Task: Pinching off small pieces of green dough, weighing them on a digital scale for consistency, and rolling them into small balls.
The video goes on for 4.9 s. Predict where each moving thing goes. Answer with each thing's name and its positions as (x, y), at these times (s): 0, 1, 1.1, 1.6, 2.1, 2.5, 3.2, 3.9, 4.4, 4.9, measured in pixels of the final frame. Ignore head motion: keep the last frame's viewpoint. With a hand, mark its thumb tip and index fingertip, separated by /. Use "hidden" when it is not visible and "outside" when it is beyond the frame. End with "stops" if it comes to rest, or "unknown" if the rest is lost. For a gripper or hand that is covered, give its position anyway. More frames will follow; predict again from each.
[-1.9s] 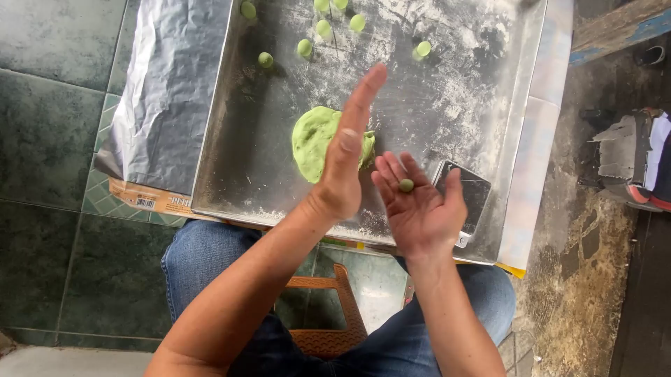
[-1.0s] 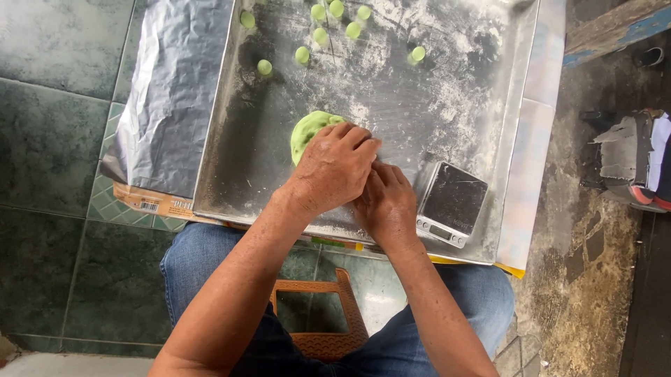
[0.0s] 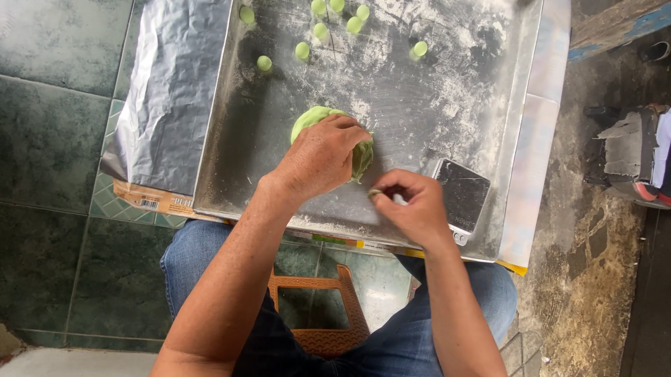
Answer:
small green dough piece: (374, 193) (412, 185) (442, 179) (453, 193) (452, 194) (452, 194) (450, 194) (453, 181) (415, 172) (401, 143)
left hand: (349, 145)/(369, 142) (352, 143)/(371, 139) (355, 144)/(370, 138) (359, 147)/(368, 142) (351, 145)/(369, 139) (352, 144)/(367, 140) (358, 147)/(367, 143) (408, 184)/(417, 172) (405, 178)/(421, 169) (391, 144)/(406, 127)
right hand: (372, 198)/(373, 190) (409, 193)/(417, 179) (438, 184)/(450, 171) (458, 182)/(457, 185) (346, 183)/(347, 173) (361, 204)/(366, 207) (463, 194)/(462, 190) (456, 181)/(466, 169) (439, 182)/(432, 175) outside

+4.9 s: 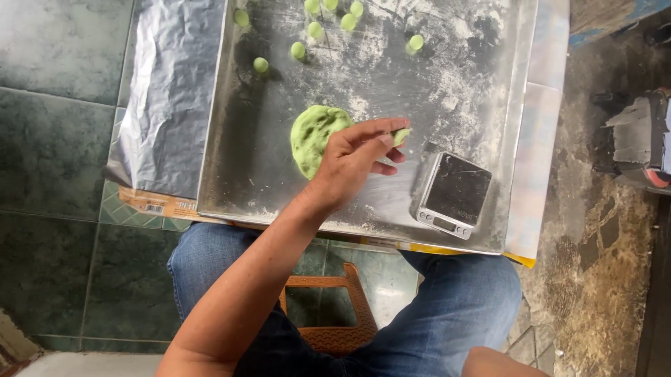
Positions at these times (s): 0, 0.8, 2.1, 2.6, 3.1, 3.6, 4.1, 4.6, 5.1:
small green dough piece: (401, 136) (422, 161) (415, 170) (421, 168) (419, 170) (413, 162) (420, 170) (450, 175) hidden
left hand: (390, 138)/(405, 121) (417, 154)/(423, 150) (415, 161)/(412, 156) (416, 174)/(421, 165) (414, 169)/(423, 159) (411, 158)/(412, 155) (414, 172)/(420, 169) (376, 146)/(388, 133) (334, 125)/(338, 116)
right hand: outside (418, 176)/(435, 162) (417, 174)/(425, 162) (425, 168)/(433, 167) (423, 163)/(410, 173) (413, 173)/(421, 164) (430, 160)/(422, 173) (455, 167)/(458, 171) (414, 167)/(414, 166)

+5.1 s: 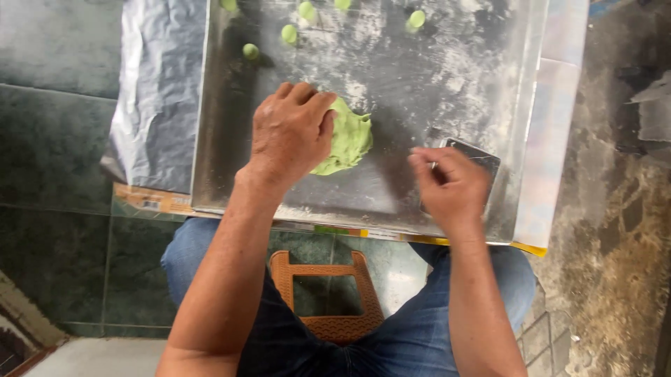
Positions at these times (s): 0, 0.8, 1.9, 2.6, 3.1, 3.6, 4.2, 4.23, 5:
small green dough piece: hidden hidden (458, 172) (418, 170) (418, 188) (416, 166) (424, 159) (424, 157) (408, 167)
left hand: (329, 113)/(332, 104) (330, 115)/(328, 108) (405, 168)/(414, 156) (413, 167)/(418, 166) (421, 197)/(428, 186) (421, 172)/(420, 164) (408, 167)/(424, 157) (410, 169)/(422, 156) (402, 165)/(411, 154)
right hand: (414, 155)/(414, 154) (406, 181)/(405, 180) (456, 175)/(465, 165) (420, 175)/(431, 167) (423, 194)/(432, 183) (417, 178)/(429, 169) (423, 161)/(433, 154) (423, 161)/(432, 156) (422, 162)/(405, 161)

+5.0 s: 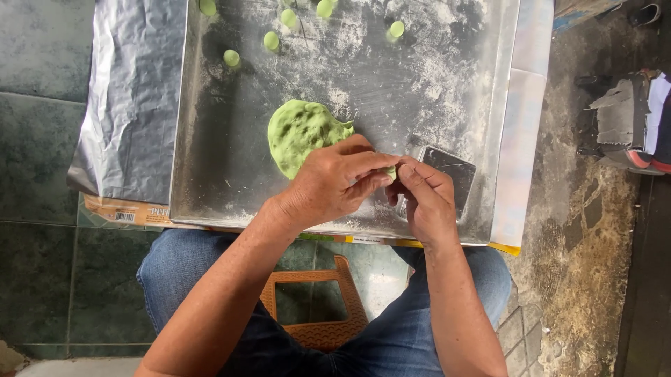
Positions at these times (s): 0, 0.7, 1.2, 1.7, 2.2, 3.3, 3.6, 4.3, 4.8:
small green dough piece: (391, 174) (404, 194) (399, 170) (395, 156) (390, 158) (405, 174) (402, 169) (394, 167) (394, 166)
left hand: (386, 172)/(395, 161) (401, 192)/(411, 169) (397, 169)/(398, 161) (389, 153)/(391, 142) (389, 152)/(393, 144) (398, 173)/(408, 169) (398, 164)/(407, 154) (399, 173)/(397, 160) (393, 171)/(395, 147)
right hand: (404, 169)/(388, 167) (407, 198)/(409, 189) (396, 183)/(409, 165) (393, 168)/(393, 170) (401, 172)/(411, 163) (417, 164)/(408, 167) (412, 157)/(397, 170) (403, 163)/(395, 175) (402, 168)/(397, 162)

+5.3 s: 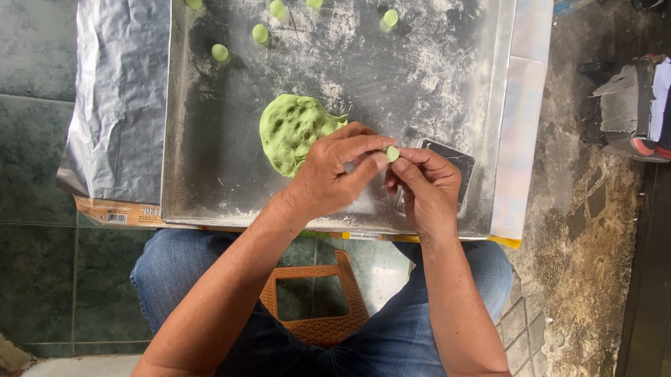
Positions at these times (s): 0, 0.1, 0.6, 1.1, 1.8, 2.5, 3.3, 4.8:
small green dough piece: (391, 154) (390, 156) (391, 157) (391, 154) (380, 160) (387, 158) (396, 170) (393, 160)
left hand: (386, 153)/(394, 144) (392, 164)/(393, 147) (380, 151)/(388, 145) (383, 158)/(391, 143) (385, 166)/(380, 152) (389, 164)/(385, 145) (392, 173)/(397, 155) (380, 159)/(388, 159)
right hand: (398, 161)/(398, 154) (398, 162)/(399, 159) (398, 161)/(397, 160) (394, 163)/(397, 154) (390, 166)/(390, 164) (399, 161)/(405, 151) (402, 163)/(391, 172) (401, 163)/(402, 158)

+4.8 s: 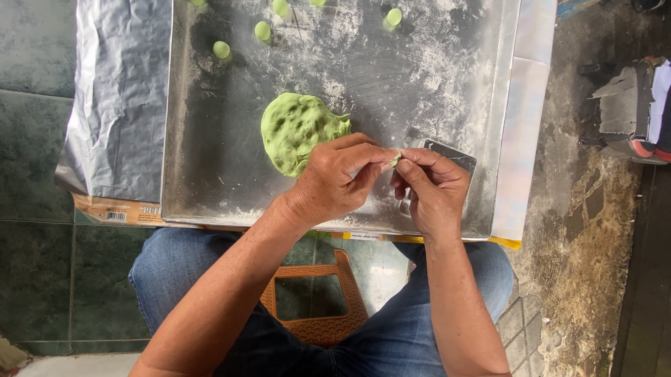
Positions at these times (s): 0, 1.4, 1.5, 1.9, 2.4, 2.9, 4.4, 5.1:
left hand: (383, 159)/(392, 160) (388, 159)/(392, 151) (383, 154)/(393, 148) (391, 162)/(395, 152) (388, 164)/(393, 157) (386, 162)/(389, 158) (394, 162)/(390, 150) (396, 173)/(394, 174)
right hand: (404, 163)/(405, 158) (386, 163)/(400, 156) (400, 166)/(410, 147) (406, 160)/(410, 159) (398, 169)/(405, 157) (394, 172)/(404, 160) (402, 166)/(417, 150) (377, 171)/(400, 166)

